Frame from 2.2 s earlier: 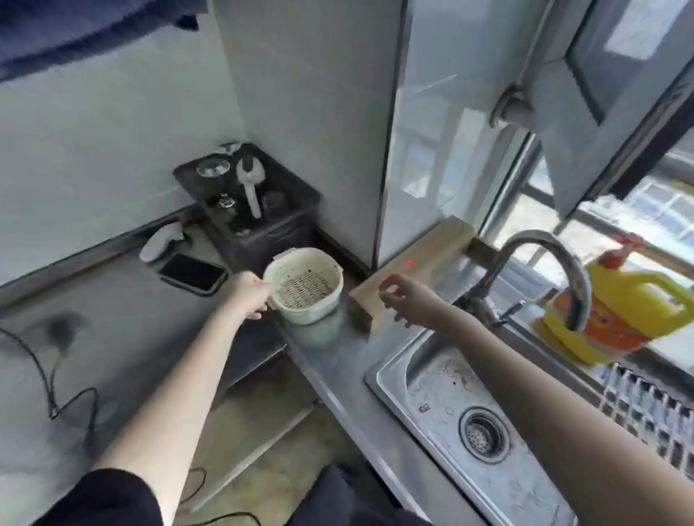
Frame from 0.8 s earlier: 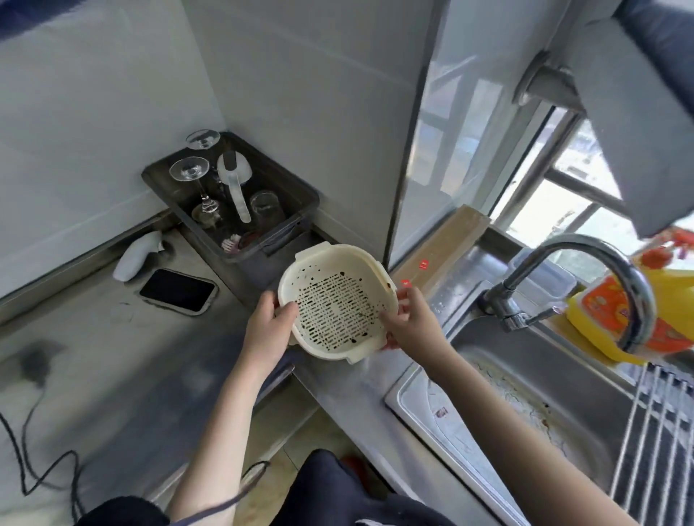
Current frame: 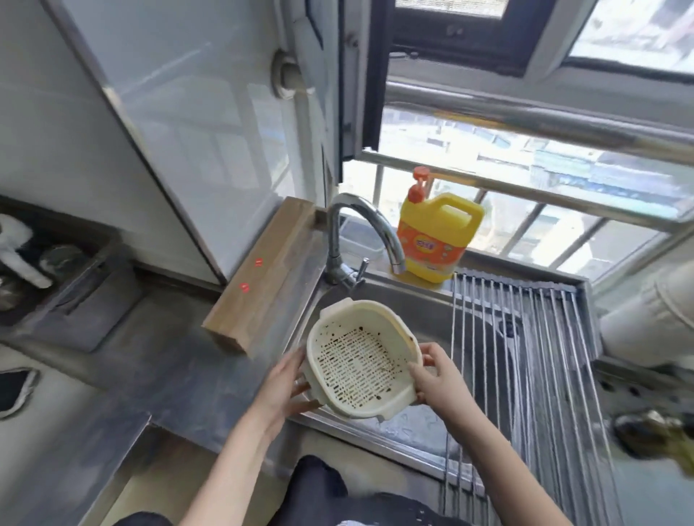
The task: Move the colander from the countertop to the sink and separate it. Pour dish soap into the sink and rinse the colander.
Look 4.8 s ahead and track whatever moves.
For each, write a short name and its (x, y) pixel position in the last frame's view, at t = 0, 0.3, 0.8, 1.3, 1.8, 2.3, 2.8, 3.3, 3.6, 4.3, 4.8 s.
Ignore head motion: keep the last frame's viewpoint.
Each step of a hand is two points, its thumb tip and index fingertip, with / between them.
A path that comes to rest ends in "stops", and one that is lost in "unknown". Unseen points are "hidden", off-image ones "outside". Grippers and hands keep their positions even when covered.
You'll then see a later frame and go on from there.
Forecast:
cream plastic colander: (362, 358) (378, 359) (381, 352) (405, 348) (428, 349) (464, 356) (465, 371) (465, 367) (483, 361) (427, 346) (402, 371)
clear plastic bowl: (311, 382) (333, 374) (336, 364) (332, 355) (329, 349) (333, 341) (359, 339) (347, 347) (349, 341) (322, 325) (333, 331)
left hand: (306, 342)/(316, 344) (326, 335)/(345, 349) (333, 329)/(342, 340) (314, 333)/(305, 341) (291, 339)/(297, 346) (327, 340)/(302, 330) (356, 370)/(361, 317) (341, 386)/(356, 336) (315, 398)/(348, 341) (341, 344)/(300, 316) (302, 328)/(286, 326)
right hand: (410, 363)/(405, 354) (425, 365)/(414, 351) (424, 362)/(416, 347) (446, 352)/(442, 337) (467, 364)/(468, 352) (507, 377)/(510, 361) (508, 396)/(513, 379) (496, 409)/(486, 398) (486, 414)/(470, 403) (450, 391)/(445, 379) (402, 406)/(407, 401)

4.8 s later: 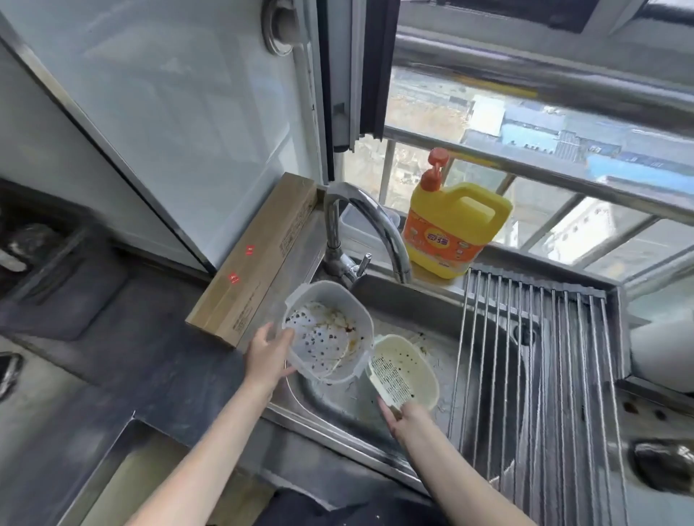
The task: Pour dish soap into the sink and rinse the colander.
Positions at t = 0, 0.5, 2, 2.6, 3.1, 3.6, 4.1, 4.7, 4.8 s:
cream plastic colander: (402, 373) (436, 356) (455, 375) stops
clear plastic bowl: (327, 332) (355, 334) (424, 238) (423, 241) (409, 261) (367, 359) (384, 348) (385, 340) (384, 339)
left hand: (293, 330)/(277, 323) (315, 326)/(318, 327) (376, 210)/(377, 233) (358, 208)/(379, 222) (364, 237)/(364, 250) (323, 349)/(328, 353) (341, 340)/(345, 347) (342, 338)/(348, 343) (341, 335)/(348, 340)
right hand: (399, 413)/(405, 405) (432, 365)/(427, 357) (441, 139)/(428, 147) (434, 141)/(429, 166) (448, 113)/(438, 121) (366, 280)/(356, 260) (363, 273)/(364, 264) (372, 273)/(377, 278) (371, 275)/(378, 280)

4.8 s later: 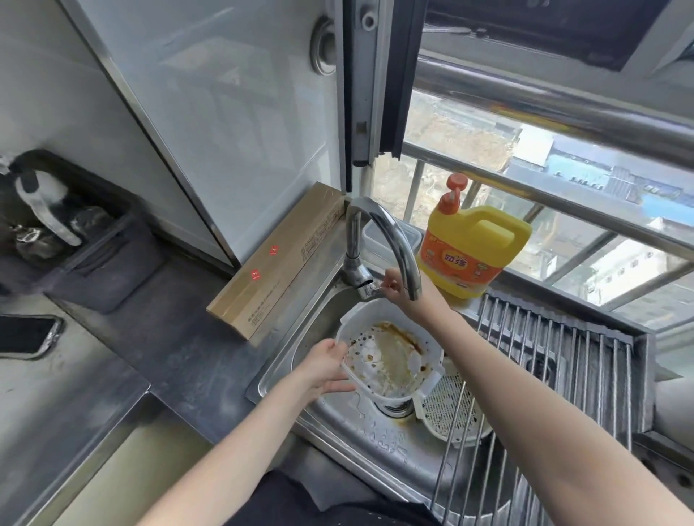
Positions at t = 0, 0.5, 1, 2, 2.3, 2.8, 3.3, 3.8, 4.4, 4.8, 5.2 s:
clear plastic bowl: (389, 351) (387, 347) (394, 347) (391, 353) (415, 353) (416, 361) (405, 354) (379, 351) (368, 350) (376, 360) (376, 357)
left hand: (348, 342)/(354, 348) (346, 338)/(348, 344) (352, 337)/(356, 347) (356, 346)/(364, 348) (361, 374)/(385, 353) (372, 380)/(392, 358) (365, 373)/(379, 351) (348, 379)/(354, 359) (342, 382)/(338, 352) (340, 391)/(357, 365) (336, 385)/(365, 363)
right hand: (384, 287)/(390, 293) (385, 287)/(387, 292) (412, 296)/(404, 283) (420, 339)/(399, 323) (380, 362)/(385, 325) (405, 365)/(403, 325) (407, 352)/(401, 316) (399, 369)/(387, 332) (362, 371)/(391, 367) (350, 385)/(364, 368) (351, 368)/(357, 345)

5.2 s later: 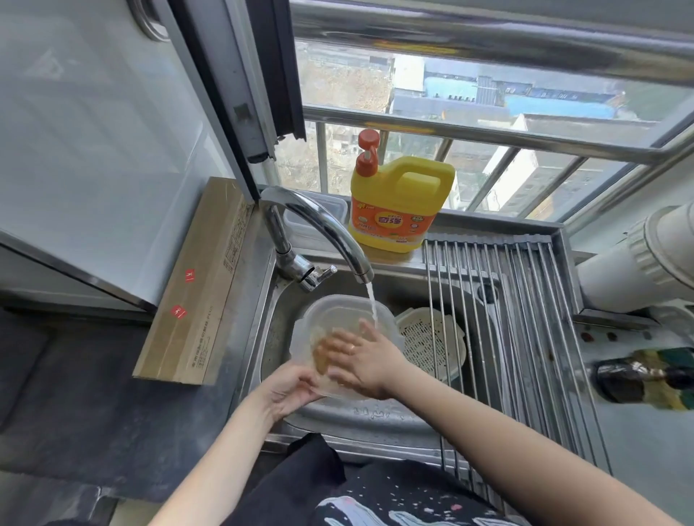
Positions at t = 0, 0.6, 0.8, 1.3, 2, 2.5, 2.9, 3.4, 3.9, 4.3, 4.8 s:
clear plastic bowl: (346, 345) (355, 352) (349, 349) (346, 348) (352, 336) (363, 334) (358, 337) (340, 327) (337, 328) (341, 326) (347, 336)
left hand: (317, 390)/(337, 355) (325, 400)/(343, 385) (324, 399)/(339, 383) (322, 396)/(336, 376) (328, 382)/(340, 352) (339, 382)/(347, 363) (335, 387)/(349, 369) (324, 372)/(316, 337) (326, 380)/(337, 352) (332, 337)/(339, 342) (326, 332)/(337, 335)
right hand: (327, 368)/(323, 340) (355, 355)/(342, 325) (340, 366)/(325, 335) (340, 374)/(317, 350) (356, 345)/(338, 320) (356, 342)/(350, 323) (359, 347)/(348, 331) (340, 365)/(351, 333) (369, 377)/(358, 375) (358, 376)/(358, 380) (370, 379)/(364, 372)

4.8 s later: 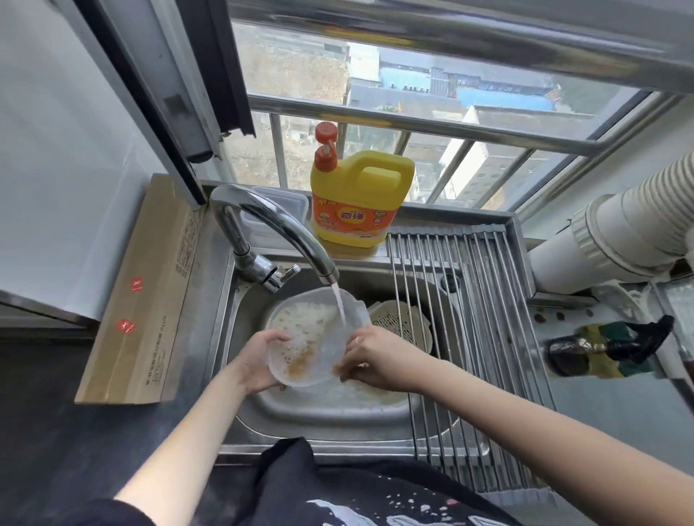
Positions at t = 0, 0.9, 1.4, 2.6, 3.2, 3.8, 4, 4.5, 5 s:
clear plastic bowl: (316, 336) (314, 329) (326, 329) (340, 318) (323, 327) (329, 342) (328, 337) (319, 329) (323, 330)
left hand: (293, 335)/(305, 335) (319, 359)/(290, 310) (276, 306)/(303, 312) (305, 295)/(343, 304) (281, 305)/(319, 320) (292, 293)/(301, 318) (297, 279)/(294, 313) (339, 343)/(319, 371) (289, 326)/(298, 319)
right hand: (340, 379)/(334, 372) (360, 289)/(317, 307) (349, 310)/(331, 317) (330, 344)/(316, 317) (351, 277)/(346, 276) (343, 288)/(335, 301) (344, 286)/(337, 298) (353, 309)/(346, 296) (332, 288)/(333, 270)

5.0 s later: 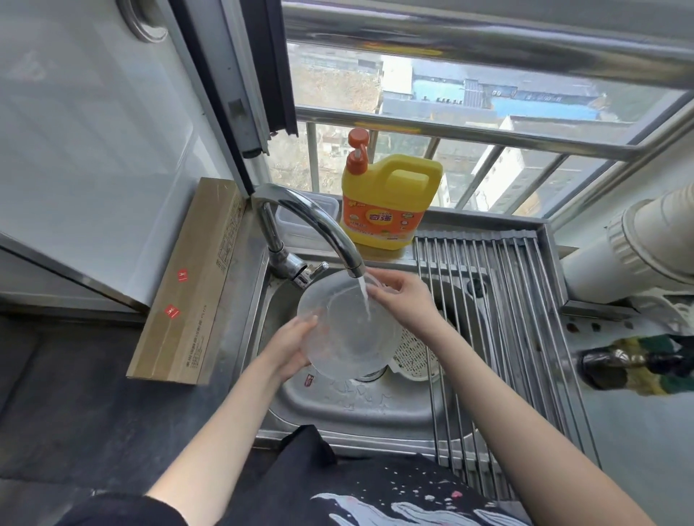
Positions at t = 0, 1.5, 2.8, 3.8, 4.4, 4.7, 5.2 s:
clear plastic bowl: (348, 325) (372, 308) (339, 329) (375, 335) (384, 343) (362, 327) (369, 298)
left hand: (317, 321)/(325, 316) (330, 309)/(349, 320) (308, 354)/(306, 330) (361, 382)/(366, 365) (369, 390)/(378, 383) (342, 371)/(331, 340) (336, 310)/(348, 315)
right hand: (358, 283)/(360, 268) (336, 344)/(334, 319) (412, 323)/(400, 332) (384, 309)/(382, 303) (360, 319)/(357, 324) (371, 322)/(348, 296) (339, 350)/(336, 315)

